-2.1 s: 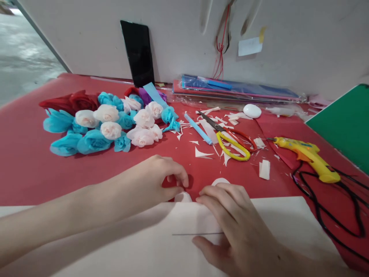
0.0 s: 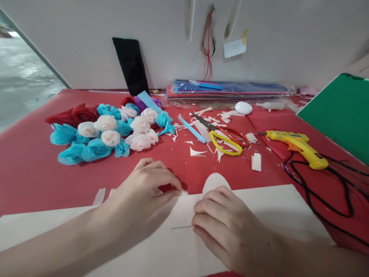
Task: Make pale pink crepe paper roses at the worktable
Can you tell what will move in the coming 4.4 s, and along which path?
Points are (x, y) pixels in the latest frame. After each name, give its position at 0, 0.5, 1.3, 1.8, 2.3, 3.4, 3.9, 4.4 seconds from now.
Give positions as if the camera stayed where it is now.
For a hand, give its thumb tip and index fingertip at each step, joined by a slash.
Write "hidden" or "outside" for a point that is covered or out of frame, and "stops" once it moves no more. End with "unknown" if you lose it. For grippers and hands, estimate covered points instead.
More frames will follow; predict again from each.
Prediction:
pale pink crepe paper petal: (182, 192) (178, 178) (199, 182) (203, 198) (193, 200) (194, 199) (190, 201) (187, 199)
thin wire stem: (190, 226) hidden hidden hidden (200, 219) (206, 226) (202, 229) (203, 225)
left hand: (175, 186)/(180, 196) (173, 170)/(176, 173) (190, 172)/(190, 171) (179, 206)/(186, 205) (173, 206)/(183, 204) (171, 203)/(183, 204) (164, 203)/(182, 198) (170, 197)/(182, 197)

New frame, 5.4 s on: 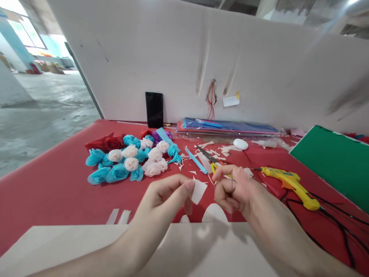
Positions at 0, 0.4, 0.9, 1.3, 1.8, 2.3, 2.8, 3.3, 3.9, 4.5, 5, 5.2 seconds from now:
pale pink crepe paper petal: (198, 191) (197, 194) (200, 199) (199, 197) (198, 196) (199, 198) (199, 195) (200, 192) (200, 192) stops
thin wire stem: (232, 185) hidden hidden hidden hidden hidden hidden (203, 193) hidden hidden hidden hidden
left hand: (192, 178)/(186, 211) (192, 184)/(187, 215) (193, 193)/(192, 217) (200, 192)/(200, 212) (195, 189)/(194, 213) (194, 189)/(197, 212) (193, 190)/(198, 212) (194, 191)/(201, 199) (198, 195)/(205, 203) (199, 197)/(204, 207) (204, 194)/(191, 207) (204, 195)/(189, 210)
right hand: (230, 165)/(220, 192) (207, 187)/(212, 210) (199, 194)/(209, 225) (200, 193)/(207, 222) (202, 195)/(202, 214) (199, 195)/(208, 219) (199, 196)/(209, 217) (205, 193)/(219, 217) (200, 195)/(205, 215) (198, 202)/(203, 223) (204, 205)/(209, 223) (203, 203)/(211, 224)

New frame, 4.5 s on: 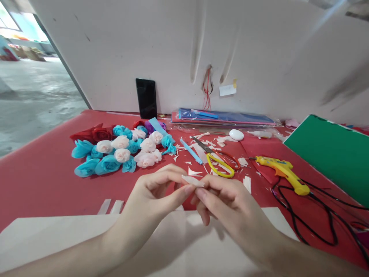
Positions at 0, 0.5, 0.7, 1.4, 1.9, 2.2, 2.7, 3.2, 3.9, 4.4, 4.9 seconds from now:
pale pink crepe paper petal: (193, 182) (193, 182) (193, 183) (198, 181) (198, 184) (197, 185) (194, 189) (196, 192) (201, 192) (199, 189) (199, 185)
left hand: (193, 186)/(198, 195) (198, 182)/(185, 195) (199, 183)/(183, 198) (197, 185)/(200, 189) (199, 187)/(201, 201) (198, 190)/(203, 198) (198, 188)/(198, 193) (201, 193)/(197, 209) (201, 192)/(193, 210) (200, 190)/(196, 202) (198, 181)/(194, 198)
right hand: (193, 190)/(197, 211) (198, 193)/(203, 211) (198, 191)/(205, 211) (200, 190)/(210, 211) (200, 193)/(211, 212) (200, 197)/(206, 214) (199, 200)/(208, 219) (202, 197)/(212, 216) (203, 199)/(209, 213) (205, 195)/(208, 213) (199, 196)/(203, 207)

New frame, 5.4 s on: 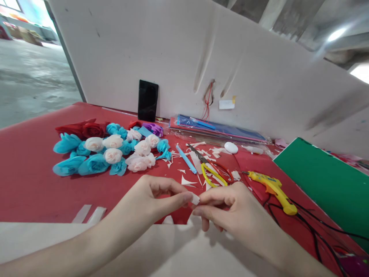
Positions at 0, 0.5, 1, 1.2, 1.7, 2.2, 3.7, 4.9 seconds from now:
pale pink crepe paper petal: (194, 199) (195, 198) (193, 195) (193, 197) (190, 195) (195, 192) (192, 198) (189, 188)
left hand: (194, 194)/(187, 213) (198, 200)/(190, 214) (191, 198)/(192, 209) (196, 200)/(186, 218) (198, 195)/(182, 217) (191, 183)/(188, 201) (193, 198)/(184, 217) (188, 182)/(185, 202)
right hand: (192, 211)/(198, 229) (191, 203)/(192, 218) (192, 203)/(190, 215) (190, 202)/(191, 218) (198, 201)/(193, 214) (195, 203)/(196, 219) (190, 209)/(187, 217) (199, 188)/(192, 200)

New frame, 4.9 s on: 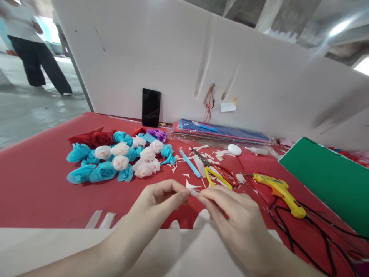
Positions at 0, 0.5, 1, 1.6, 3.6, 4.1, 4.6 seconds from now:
pale pink crepe paper petal: (194, 193) (194, 192) (195, 196) (194, 198) hidden hidden outside
right hand: (203, 193)/(197, 205) (202, 192)/(195, 205) (193, 195)/(200, 219) (189, 206)/(190, 220) (165, 202)/(165, 233) (125, 233)/(141, 261) (132, 247)/(142, 260)

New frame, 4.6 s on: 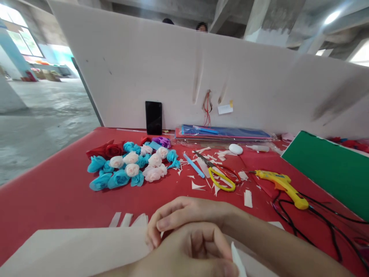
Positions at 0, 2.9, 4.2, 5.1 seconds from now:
pale pink crepe paper petal: (238, 261) (225, 205) (202, 192) (205, 196)
thin wire stem: hidden hidden (220, 234) (222, 252)
purple crepe paper rose: (162, 142) (172, 126) (167, 142) (167, 142)
left hand: (244, 268)/(225, 266) (227, 228)/(215, 224) (205, 189)/(202, 213) (207, 193)/(194, 228)
right hand: (151, 231)/(159, 241) (171, 115)/(173, 114) (204, 213)/(188, 229) (199, 207)/(194, 238)

